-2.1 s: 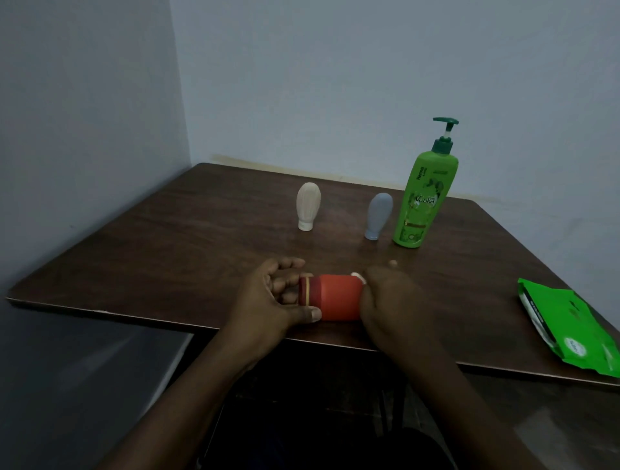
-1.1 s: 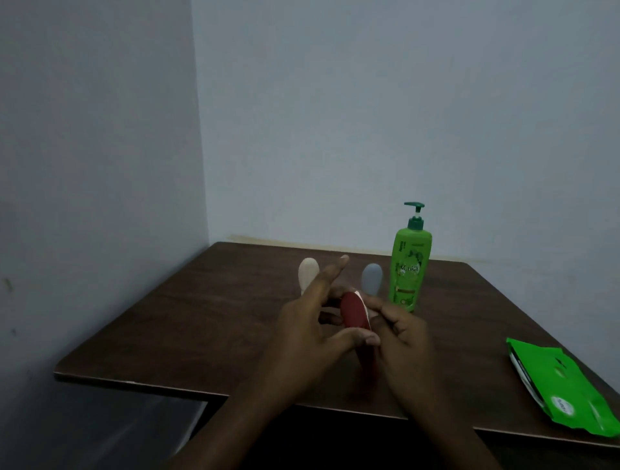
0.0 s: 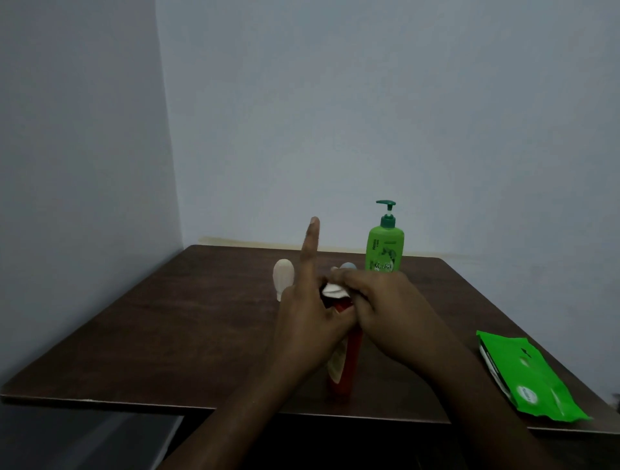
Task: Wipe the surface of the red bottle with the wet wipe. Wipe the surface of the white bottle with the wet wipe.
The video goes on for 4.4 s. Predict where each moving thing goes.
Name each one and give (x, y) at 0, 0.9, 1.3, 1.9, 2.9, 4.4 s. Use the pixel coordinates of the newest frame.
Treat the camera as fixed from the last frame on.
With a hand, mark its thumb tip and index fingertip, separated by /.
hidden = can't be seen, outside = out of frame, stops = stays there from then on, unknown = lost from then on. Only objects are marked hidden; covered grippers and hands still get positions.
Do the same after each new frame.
red shampoo bottle: (345, 351) (347, 316) (315, 276) (318, 263) (325, 259) (325, 259)
small white squeeze bottle: (283, 278) (283, 278) (283, 278) (283, 278) (291, 271) (316, 351)
white wet wipe: (335, 289) (387, 337) (381, 349) (381, 348) (386, 346) (361, 340)
left hand: (362, 299)/(313, 220) (356, 354)/(340, 325) (312, 306)/(305, 282) (312, 290)/(307, 271) (308, 292)/(306, 277) (304, 367)/(285, 318)
right hand: (348, 282)/(322, 269) (398, 331)/(384, 321) (391, 339)/(376, 333) (389, 339)/(376, 333) (394, 337)/(381, 330) (374, 347)/(361, 336)

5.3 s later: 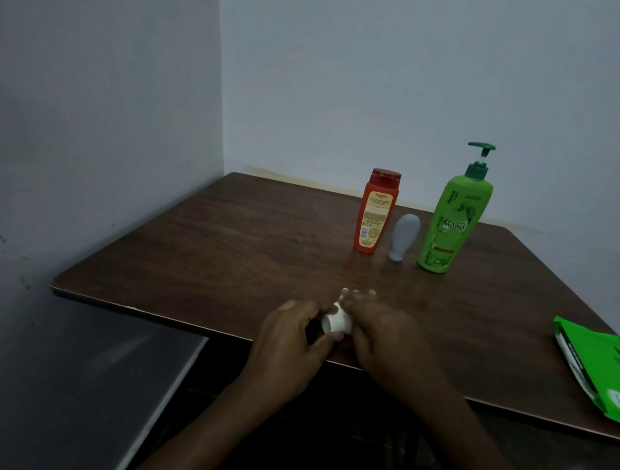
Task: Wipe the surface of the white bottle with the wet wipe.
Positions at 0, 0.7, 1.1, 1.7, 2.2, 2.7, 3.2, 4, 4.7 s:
small white squeeze bottle: (342, 318) (355, 322) (347, 324) (345, 324) (352, 326) (350, 326) (355, 326) stops
white wet wipe: (344, 296) (350, 302) (351, 303) (355, 309) (359, 310) (358, 310) (358, 309) (375, 310) (380, 311)
left hand: (340, 333)/(334, 309) (342, 332)/(340, 313) (343, 330)/(337, 323) (342, 331)/(343, 315) (340, 333)/(335, 325) (342, 333)/(340, 317) (346, 331)/(341, 299) (339, 337)/(324, 293) (340, 337)/(327, 286)
right hand: (355, 324)/(338, 303) (365, 316)/(344, 296) (365, 334)/(344, 309) (365, 346)/(353, 315) (369, 344)/(354, 315) (370, 341)/(356, 316) (373, 331)/(357, 306) (388, 317)/(380, 319) (391, 314)/(375, 297)

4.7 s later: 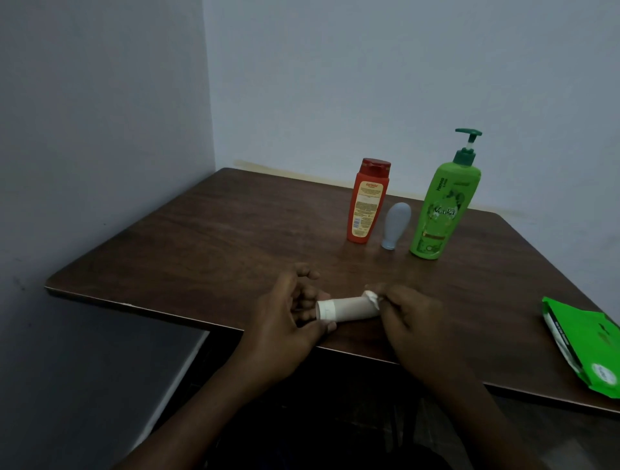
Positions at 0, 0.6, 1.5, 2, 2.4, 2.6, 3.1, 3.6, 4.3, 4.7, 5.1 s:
small white squeeze bottle: (350, 309) (351, 304) (341, 272) (345, 297) (344, 308) (348, 312) (352, 321) (352, 318) (352, 317) (338, 318) (344, 317)
white wet wipe: (372, 298) (381, 299) (365, 279) (353, 274) (356, 299) (370, 307) (367, 313) (371, 304) (367, 305) (336, 307) (341, 307)
left hand: (334, 325)/(319, 275) (334, 318)/(328, 294) (327, 303)/(320, 283) (331, 321)/(310, 266) (334, 322)/(325, 271) (339, 326)/(335, 278) (341, 336)/(314, 243) (340, 337)/(317, 246) (346, 323)/(323, 246) (340, 333)/(316, 246) (342, 333)/(317, 247)
right hand: (383, 300)/(367, 285) (391, 295)/(375, 279) (368, 268)/(364, 268) (363, 279)/(353, 269) (363, 302)/(351, 287) (375, 311)/(365, 296) (367, 316)/(356, 303) (377, 308)/(367, 302) (376, 315)/(366, 302) (356, 327)/(343, 302) (352, 321)/(341, 307)

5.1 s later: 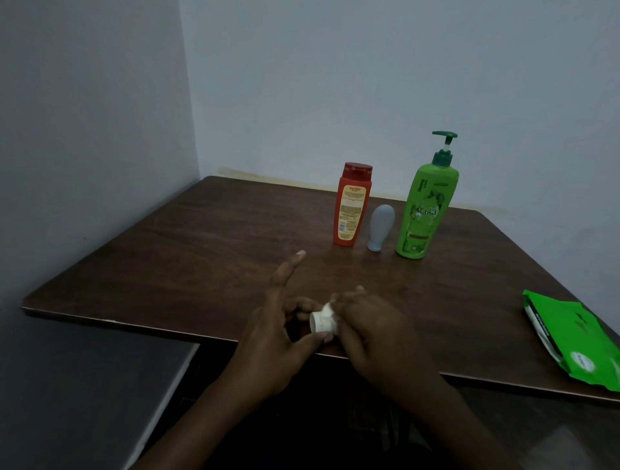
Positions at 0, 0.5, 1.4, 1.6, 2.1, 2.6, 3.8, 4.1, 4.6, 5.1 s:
small white squeeze bottle: (330, 321) (344, 319) (351, 302) (359, 289) (357, 273) (346, 270) (339, 284) (338, 281) (337, 278) (332, 289)
white wet wipe: (328, 311) (358, 303) (377, 284) (390, 273) (395, 278) (356, 301) (382, 303) (372, 313) (366, 300) (368, 322)
left hand: (330, 337)/(301, 253) (331, 339)/(305, 254) (330, 323)/(333, 292) (344, 319)/(340, 291) (351, 300)/(340, 269) (342, 284)/(361, 285) (344, 291)/(334, 271) (340, 289)/(331, 265) (338, 289)/(332, 261) (339, 298)/(331, 266)
right hand: (339, 324)/(328, 311) (365, 307)/(361, 310) (384, 282)/(376, 277) (391, 279)/(385, 272) (407, 282)/(406, 265) (369, 306)/(357, 290) (395, 314)/(377, 293) (379, 309)/(364, 306) (382, 317)/(366, 293) (378, 300)/(362, 295)

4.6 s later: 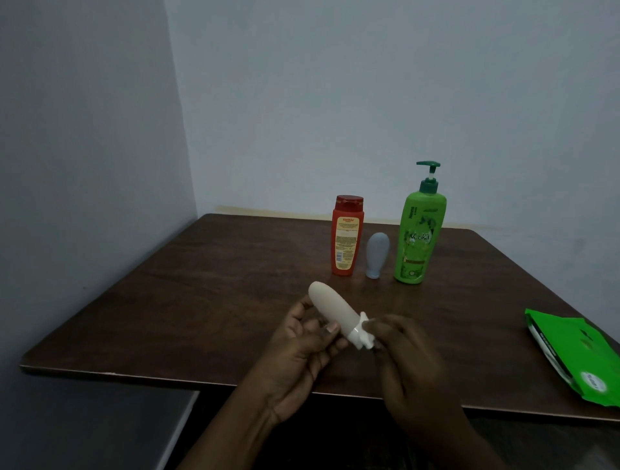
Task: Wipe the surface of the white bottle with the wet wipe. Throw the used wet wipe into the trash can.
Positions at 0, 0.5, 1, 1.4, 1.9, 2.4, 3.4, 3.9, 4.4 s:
small white squeeze bottle: (335, 312) (331, 324) (325, 316) (321, 313) (316, 310) (301, 249) (306, 249) stops
white wet wipe: (365, 332) (370, 355) (359, 350) (349, 300) (349, 323) (396, 325) (393, 326) (422, 314) outside
left hand: (337, 323)/(330, 294) (339, 333)/(329, 300) (326, 318)/(325, 300) (321, 313)/(331, 306) (320, 313)/(321, 305) (307, 255)/(295, 237) (312, 264)/(300, 241) (406, 273)/(409, 276) outside
right hand: (382, 349)/(364, 325) (378, 331)/(361, 328) (374, 331)/(359, 321) (361, 323)/(350, 302) (356, 325)/(346, 316) (398, 317)/(390, 312) (394, 320)/(386, 317) (427, 315)/(424, 305) outside

